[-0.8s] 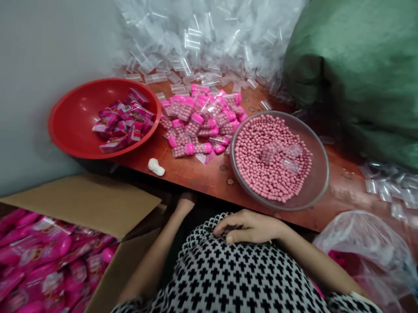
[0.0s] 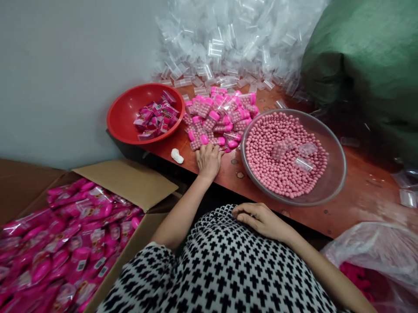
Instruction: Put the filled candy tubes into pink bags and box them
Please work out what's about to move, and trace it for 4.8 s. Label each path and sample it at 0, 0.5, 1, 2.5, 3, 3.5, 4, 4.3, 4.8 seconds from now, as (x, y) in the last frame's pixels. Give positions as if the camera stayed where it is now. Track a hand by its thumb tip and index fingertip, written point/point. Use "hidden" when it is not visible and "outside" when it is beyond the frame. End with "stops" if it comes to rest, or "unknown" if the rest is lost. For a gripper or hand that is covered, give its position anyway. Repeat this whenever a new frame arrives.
stack of flat pink bags: (226, 158) (231, 161) (220, 165) (218, 174) (221, 172) (218, 170) (225, 170) (220, 175) (220, 175)
left hand: (223, 152)/(219, 150) (225, 169)/(223, 170) (210, 166)/(211, 163) (181, 158)/(176, 149) (217, 178)/(217, 168) (217, 175)/(217, 166) (205, 171)/(208, 175) (212, 173)/(212, 175) (199, 173)/(201, 176)
right hand: (237, 217)/(230, 218) (232, 170)/(231, 164) (220, 164)/(223, 168) (227, 179)/(230, 182) (228, 178)/(231, 180) (216, 167)/(221, 158) (222, 167)/(229, 158) (214, 166)/(218, 159) (215, 155)/(217, 153)

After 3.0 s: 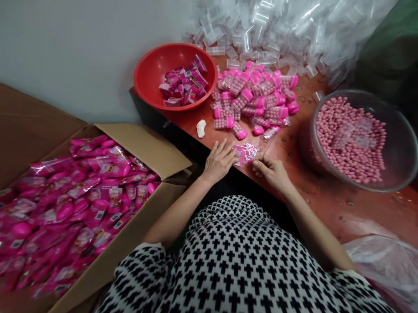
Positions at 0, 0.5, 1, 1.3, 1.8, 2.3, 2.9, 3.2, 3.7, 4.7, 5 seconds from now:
pink printed bag: hidden hidden (230, 151) (236, 152) (226, 149) (217, 145) (198, 147) (198, 145) (200, 146) (213, 139) (216, 137)
pink-capped candy tube: (224, 123) (224, 123) (224, 123) (224, 123) (224, 123) (224, 123) (223, 138) (229, 137) (224, 155) stops
left hand: (239, 161)/(240, 151) (241, 156)/(242, 148) (231, 150)/(231, 155) (240, 152)/(236, 156) (226, 150)/(225, 154) (218, 143)/(218, 150) (198, 143)/(198, 150) (197, 145)/(196, 148) (196, 142)/(199, 144) (220, 143)/(219, 151) (224, 144)/(220, 151)
right hand: (254, 161)/(254, 165) (244, 148)/(248, 141) (247, 150)/(254, 143) (244, 145)/(247, 140) (244, 136)/(245, 134) (240, 146)/(244, 143) (223, 132)/(215, 133) (223, 134)/(231, 127) (218, 156)/(221, 154) (220, 159)/(225, 158) (222, 157)/(225, 158)

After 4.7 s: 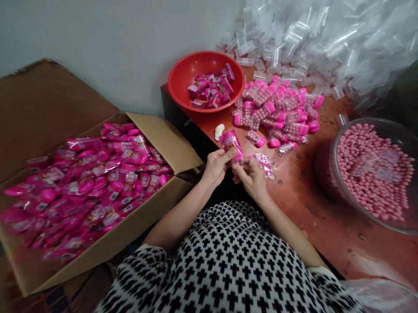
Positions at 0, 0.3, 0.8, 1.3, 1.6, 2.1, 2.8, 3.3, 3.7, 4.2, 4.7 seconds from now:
pink printed bag: (231, 145) (235, 144) (229, 144) (123, 157) hidden hidden hidden hidden hidden hidden hidden
pink-capped candy tube: (237, 163) (238, 160) (233, 158) (138, 155) hidden hidden hidden hidden hidden hidden hidden
pink printed bag: hidden hidden hidden hidden hidden hidden (244, 158) (224, 156) (224, 149) (236, 148) (241, 147)
pink-capped candy tube: (256, 138) (256, 138) (256, 138) (256, 138) (256, 138) (256, 138) (256, 138) (254, 140) (242, 163) (244, 166) (246, 167)
left hand: (238, 150)/(234, 157) (241, 152)/(235, 158) (239, 152)/(236, 155) (134, 160)/(156, 154) (224, 149)/(223, 142) (258, 167)/(260, 161) (246, 160)/(245, 163) (225, 152)/(223, 157) (223, 148)/(225, 151) (239, 153)/(236, 157) (248, 154)/(242, 161)
right hand: (234, 165)/(239, 165) (237, 164)/(239, 165) (240, 170)/(244, 160) (225, 168)/(230, 167) (241, 174)/(242, 176) (278, 174)/(278, 177) (254, 153)/(253, 150) (255, 136)/(244, 136) (239, 167)/(240, 172) (241, 170)/(242, 174) (243, 169)/(242, 172)

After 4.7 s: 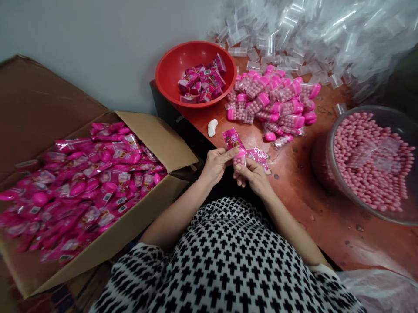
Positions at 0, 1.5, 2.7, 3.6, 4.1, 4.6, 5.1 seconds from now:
pink printed bag: (233, 142) (225, 140) (216, 144) (229, 138) (235, 138) (236, 140) (227, 139)
pink-capped candy tube: (240, 163) (250, 136) (249, 144) (238, 155) (242, 156) (242, 157) (233, 153)
left hand: (240, 150)/(235, 157) (232, 148)/(232, 151) (212, 142)/(214, 144) (235, 141)/(232, 147) (242, 145)/(236, 155) (244, 150)/(239, 155) (236, 148)/(233, 153)
right hand: (235, 165)/(236, 169) (242, 137)/(247, 130) (247, 148)/(249, 150) (238, 158)/(238, 159) (240, 158)/(241, 161) (240, 159)/(242, 162) (243, 162)/(238, 157)

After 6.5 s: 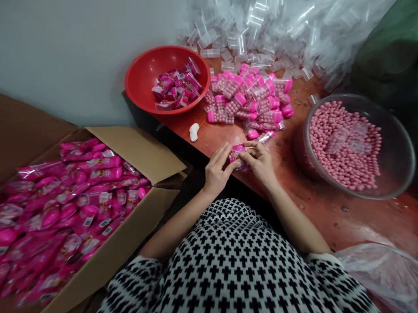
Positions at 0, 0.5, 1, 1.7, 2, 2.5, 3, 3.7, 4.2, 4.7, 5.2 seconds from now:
pink printed bag: (237, 153) (218, 160) (197, 151) (212, 147) (215, 146) (212, 144) (124, 161) hidden hidden hidden hidden
pink-capped candy tube: hidden hidden (229, 145) (223, 163) (224, 162) (220, 157) (138, 160) hidden hidden hidden hidden
left hand: (238, 162)/(234, 147) (222, 160)/(220, 164) (195, 149)/(199, 151) (215, 153)/(215, 153) (223, 154)/(221, 160) (222, 154)/(220, 157) (146, 163)/(163, 159) (242, 161)/(244, 154) (237, 159)/(236, 149) (235, 158)/(236, 151) (233, 155)/(234, 152)
right hand: (240, 152)/(244, 146) (246, 135)/(237, 132) (224, 146)/(226, 140) (220, 165)/(222, 164) (221, 166)/(224, 165) (225, 168)/(231, 160) (225, 158)/(231, 157) (255, 154)/(256, 153) (245, 150)/(248, 143) (246, 152)/(245, 147) (245, 144)/(248, 139)

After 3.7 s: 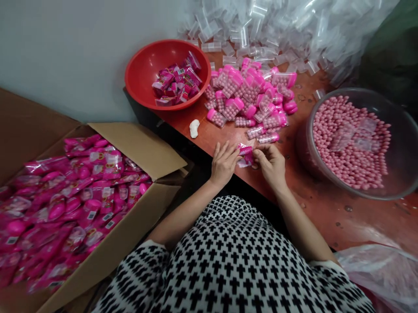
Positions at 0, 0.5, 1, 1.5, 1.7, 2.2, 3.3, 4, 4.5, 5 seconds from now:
pink printed bag: hidden hidden hidden hidden (236, 145) (235, 147) (207, 148) (212, 139) (220, 137) (226, 139)
pink-capped candy tube: hidden hidden hidden hidden hidden hidden (231, 107) (226, 159) (228, 158) (230, 159)
left hand: (242, 158)/(244, 151) (237, 156)/(237, 146) (236, 155)/(236, 148) (233, 152)/(234, 149) (233, 153)/(233, 146) (231, 152)/(234, 149) (209, 145)/(209, 149) (214, 140)/(217, 145) (227, 146)/(227, 149) (234, 150)/(232, 155)
right hand: (255, 151)/(256, 150) (245, 147)/(249, 140) (246, 149)/(246, 144) (246, 141)/(249, 136) (243, 143)/(246, 139) (238, 144)/(240, 140) (227, 103)/(237, 105) (224, 162)/(229, 158) (227, 162)/(230, 159) (228, 159)/(233, 158)

